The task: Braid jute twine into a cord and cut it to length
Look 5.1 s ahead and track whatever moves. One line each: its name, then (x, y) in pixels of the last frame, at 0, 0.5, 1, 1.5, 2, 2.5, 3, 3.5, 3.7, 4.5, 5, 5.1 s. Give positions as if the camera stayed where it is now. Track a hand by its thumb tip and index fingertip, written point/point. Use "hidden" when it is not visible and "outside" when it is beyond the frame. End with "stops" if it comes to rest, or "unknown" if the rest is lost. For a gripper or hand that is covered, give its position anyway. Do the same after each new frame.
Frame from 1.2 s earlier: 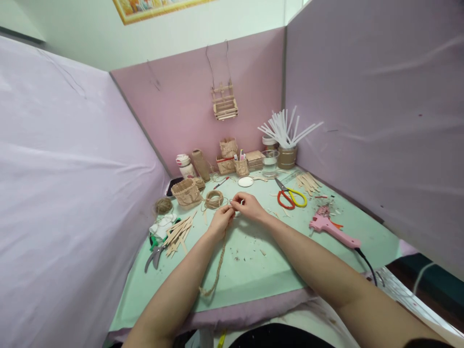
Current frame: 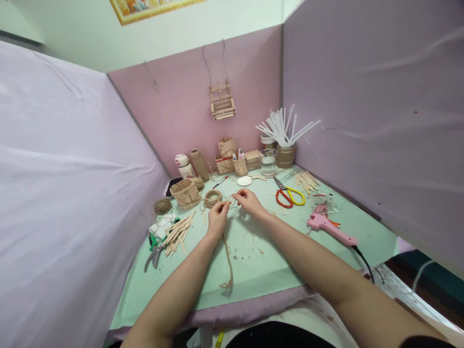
right hand: (233, 194)/(236, 197) (232, 197)/(234, 201) (240, 192)/(242, 199) (232, 204)/(230, 205) stops

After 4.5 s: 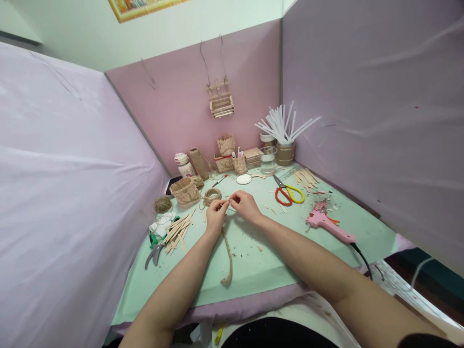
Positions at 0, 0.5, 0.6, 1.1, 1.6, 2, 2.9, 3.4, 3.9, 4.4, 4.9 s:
left hand: (229, 202)/(229, 202) (227, 201)/(227, 203) (228, 200)/(227, 201) (235, 204)/(234, 210) (237, 205)/(235, 211) (236, 205)/(236, 205) (229, 201)/(231, 203) (229, 201)/(231, 205) (233, 203)/(234, 208) (232, 202)/(234, 207) (228, 202)/(231, 205)
right hand: (231, 201)/(230, 202) (229, 201)/(228, 203) (229, 200)/(229, 202) (235, 196)/(235, 200) (237, 194)/(238, 197) (234, 193)/(235, 196) (233, 195)/(234, 198) (232, 191)/(232, 199) (231, 195)/(235, 201) (236, 191)/(236, 200) (231, 198)/(231, 201)

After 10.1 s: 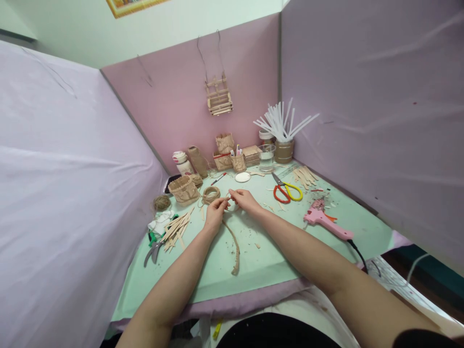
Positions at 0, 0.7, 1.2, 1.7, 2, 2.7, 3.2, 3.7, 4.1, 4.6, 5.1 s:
right hand: (230, 189)/(231, 198) (233, 190)/(234, 196) (228, 200)/(224, 199) (230, 194)/(229, 196) (229, 195)/(229, 197) stops

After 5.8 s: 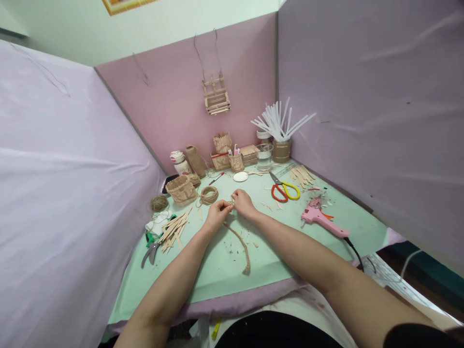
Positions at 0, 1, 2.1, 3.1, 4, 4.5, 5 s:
left hand: (235, 206)/(232, 209) (226, 198)/(227, 200) (230, 202)/(231, 204) (227, 200)/(228, 200) (225, 200)/(227, 202) stops
right hand: (234, 195)/(233, 197) (229, 188)/(229, 198) (233, 192)/(233, 195) (228, 197)/(227, 199) stops

